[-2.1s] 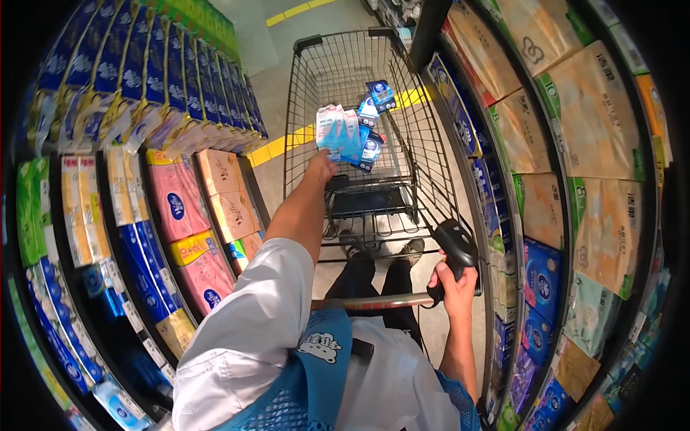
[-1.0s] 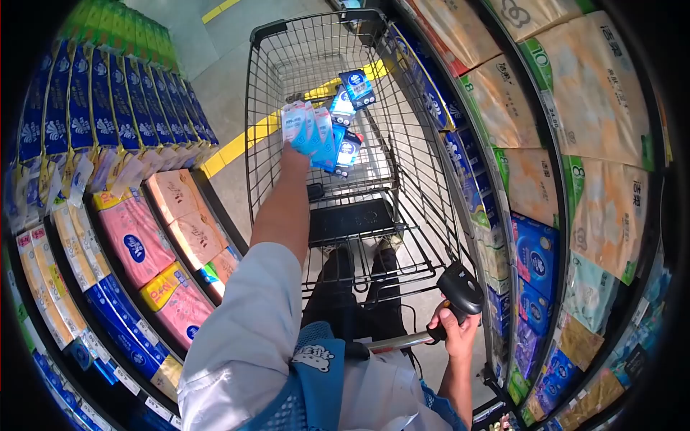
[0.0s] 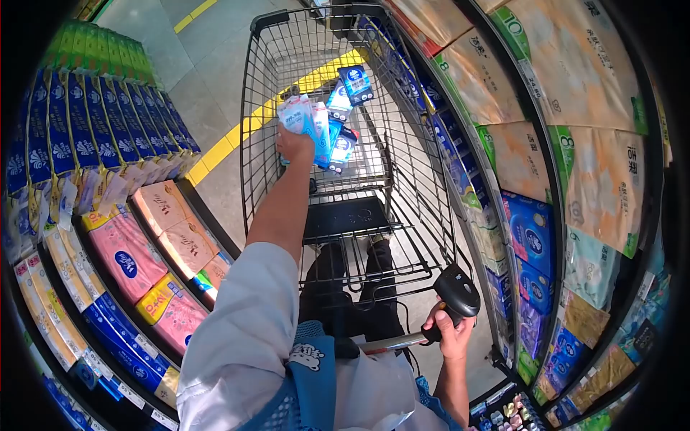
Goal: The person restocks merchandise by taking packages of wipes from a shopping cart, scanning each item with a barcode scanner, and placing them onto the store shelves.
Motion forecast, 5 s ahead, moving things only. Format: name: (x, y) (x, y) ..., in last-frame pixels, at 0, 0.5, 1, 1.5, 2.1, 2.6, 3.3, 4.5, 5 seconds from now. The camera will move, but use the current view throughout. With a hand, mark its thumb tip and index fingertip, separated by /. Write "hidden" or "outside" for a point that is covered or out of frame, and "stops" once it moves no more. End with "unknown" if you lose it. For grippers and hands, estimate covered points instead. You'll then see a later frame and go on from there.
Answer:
black barcode scanner: (456, 293) (452, 296) (455, 284) (328, 357) (320, 420) (332, 427) outside outside (328, 429)
bunch of white and light-blue wipe packs: (296, 121) (300, 116) (305, 121) (197, 325) (246, 411) (239, 422) outside outside outside
left hand: (301, 134)/(282, 131) (316, 123)/(284, 117) (286, 124)/(312, 114) (181, 319)/(207, 269) (235, 395)/(231, 369) (227, 394)/(224, 379) (221, 414)/(214, 400) (221, 398)/(220, 388) (222, 401)/(223, 384)
right hand: (437, 310)/(440, 296) (434, 312)/(436, 300) (438, 303)/(438, 292) (339, 382)/(338, 357) (341, 426)/(325, 415) (351, 430)/(332, 424) outside/(325, 430) outside/(327, 429) (345, 430)/(327, 427)

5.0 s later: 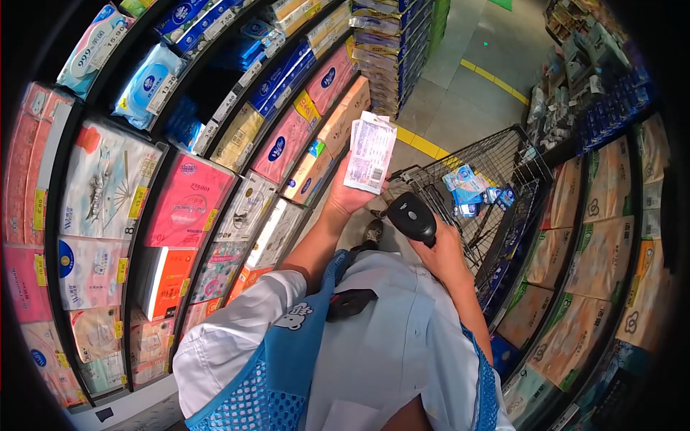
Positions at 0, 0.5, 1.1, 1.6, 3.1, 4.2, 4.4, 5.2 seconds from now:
black barcode scanner: (412, 219) (412, 220) (408, 205) (413, 194) (489, 252) (483, 285) stops
bunch of white and light-blue wipe packs: (370, 153) (245, 90) (208, 84) (214, 96) (212, 89) stops
white and light-blue wipe pack: (469, 182) (469, 182) (469, 182) (469, 182) (469, 182) (480, 184) (473, 188) (466, 199)
left hand: (352, 149)/(383, 147) (251, 96)/(230, 88) (214, 89)/(205, 97) (215, 86)/(215, 96) (412, 148)/(415, 144) (469, 203)/(473, 195) (462, 211)/(461, 203) (458, 212)/(451, 193)
right hand: (411, 235)/(417, 215) (412, 238)/(416, 222) (407, 222)/(411, 207) (411, 212)/(415, 196) (472, 254)/(474, 253) (472, 278)/(474, 278) stops

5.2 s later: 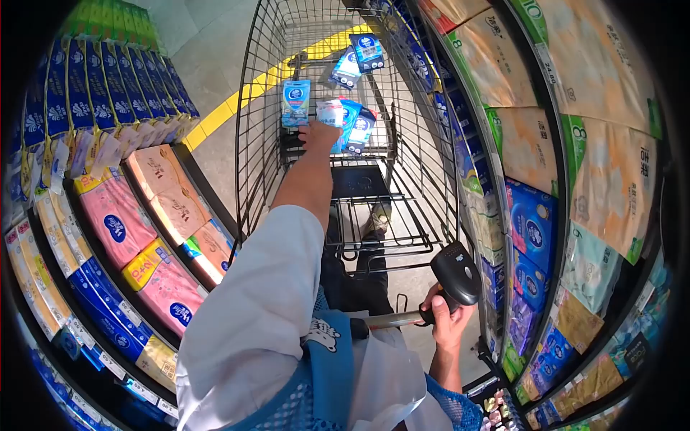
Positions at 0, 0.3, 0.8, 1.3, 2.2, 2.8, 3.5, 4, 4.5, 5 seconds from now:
black barcode scanner: (456, 276) (451, 270) (447, 285) (402, 341) (365, 397) (355, 404) (348, 416) (337, 417) (329, 408) (326, 413)
white and light-blue wipe pack: (330, 116) (323, 103) (269, 393) (266, 405) (233, 377) (239, 379) (241, 425) (242, 429) (243, 422) (240, 421)
left hand: (340, 133)/(310, 125) (340, 121)/(319, 108) (276, 354)/(291, 309) (234, 367)/(261, 347) (211, 354)/(213, 325) (242, 347)/(226, 329) (224, 371)/(245, 382) (224, 373)/(250, 385) (226, 367)/(254, 371) (207, 365)/(253, 370)
right hand: (435, 297)/(440, 273) (431, 292)/(433, 287) (431, 294)/(429, 285) (417, 362)/(402, 335) (402, 420)/(372, 376) (385, 428)/(363, 383) (375, 429)/(353, 405) outside/(352, 402) (357, 416)/(328, 401) (352, 429)/(330, 399)

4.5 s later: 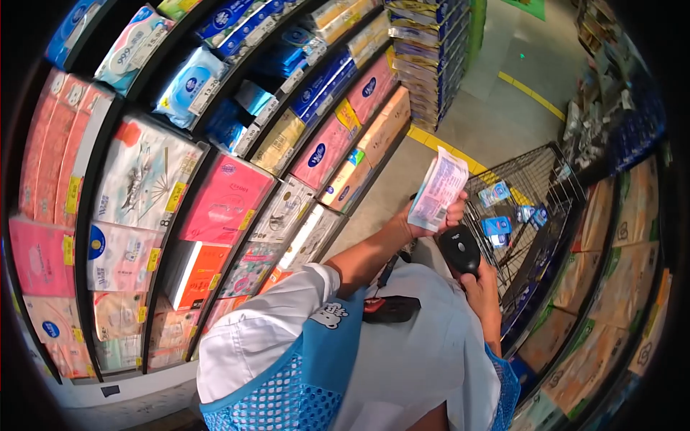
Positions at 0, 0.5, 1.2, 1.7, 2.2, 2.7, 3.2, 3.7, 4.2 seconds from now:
black barcode scanner: (458, 250) (458, 248) (458, 249) (462, 248) (458, 237) (465, 233) (457, 232) (464, 236) (468, 233)
white and light-blue wipe pack: (438, 191) (437, 189) (439, 192) (320, 116) (240, 95) (244, 95) (248, 93) stops
left hand: (446, 182)/(463, 197) (436, 169)/(467, 196) (447, 180)/(470, 197) (310, 111)/(318, 112) (247, 94)/(244, 100) (251, 96)/(234, 103) (266, 101)/(252, 106) (260, 101)/(236, 82) (318, 133)/(312, 119)
right hand: (458, 273)/(463, 247) (456, 271)/(462, 249) (459, 274)/(463, 250) (467, 267)/(460, 255) (463, 254)/(457, 249) (471, 250)/(463, 247) (463, 246)/(456, 246) (469, 249)/(461, 249) (474, 245)/(464, 244)

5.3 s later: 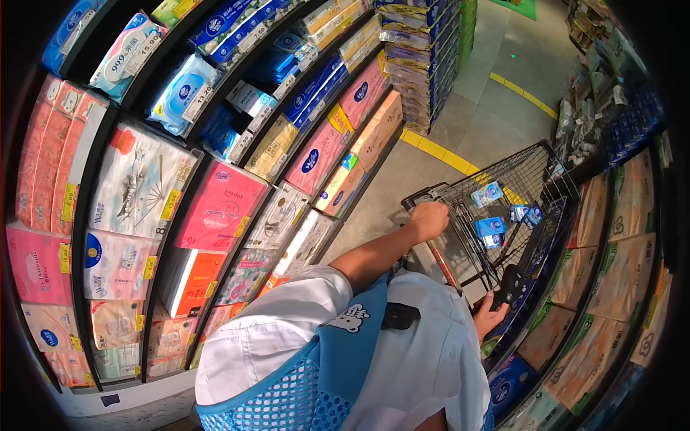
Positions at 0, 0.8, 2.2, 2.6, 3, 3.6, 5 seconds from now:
black barcode scanner: (509, 289) (521, 270) (511, 271) (509, 278) (507, 286) (507, 299) (511, 281)
black wire shopping cart: (496, 224) (488, 222) (472, 216) (470, 218) (474, 215) (480, 213) (484, 198)
bright blue wipe pack: (489, 226) (489, 226) (489, 226) (489, 226) (489, 226) (489, 226) (486, 203)
left hand: (447, 220)/(441, 216) (441, 213)/(433, 210) (351, 311)/(355, 301) (352, 306)/(353, 300) (409, 225)/(415, 223) (463, 211)/(461, 212) (489, 207)/(488, 218)
right hand: (492, 291)/(496, 291) (505, 274)/(508, 278) (499, 279)/(502, 277) (495, 286)/(498, 284) (491, 294)/(496, 291) (488, 302)/(493, 303) (496, 289)/(506, 288)

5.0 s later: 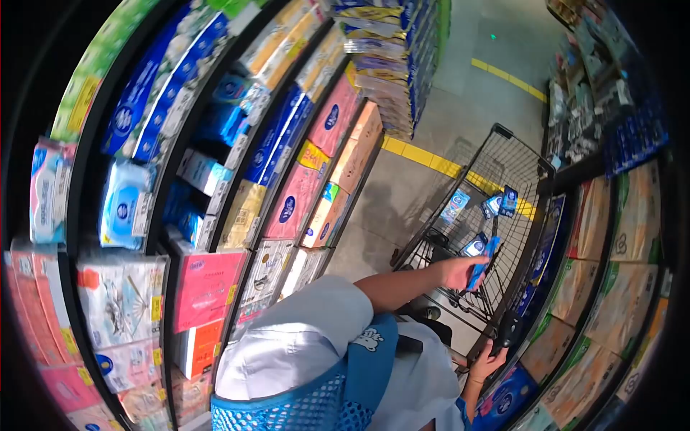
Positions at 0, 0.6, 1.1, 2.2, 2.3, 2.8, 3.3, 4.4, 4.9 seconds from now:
black barcode scanner: (507, 331) (494, 304) (460, 301) (443, 303) (443, 303) (443, 306) (460, 307) (474, 308) (479, 310)
bright blue wipe pack: (483, 264) (458, 237) (458, 238) (456, 246) (456, 245) (458, 245) (447, 231) (229, 113) (224, 121)
left hand: (486, 259)/(485, 268) (445, 230)/(469, 239) (442, 220)/(472, 232) (448, 226)/(474, 240) (447, 225)/(473, 239) (446, 224)/(473, 240) (438, 219)/(457, 225) (217, 97)/(218, 108) (247, 131)/(232, 121)
right hand: (491, 341)/(502, 338) (476, 321)/(484, 316) (451, 322)/(460, 310) (435, 323)/(446, 315) (435, 323)/(446, 315) (434, 327)/(447, 314) (454, 326)/(457, 312) (472, 322)/(466, 311) (474, 323)/(468, 315)

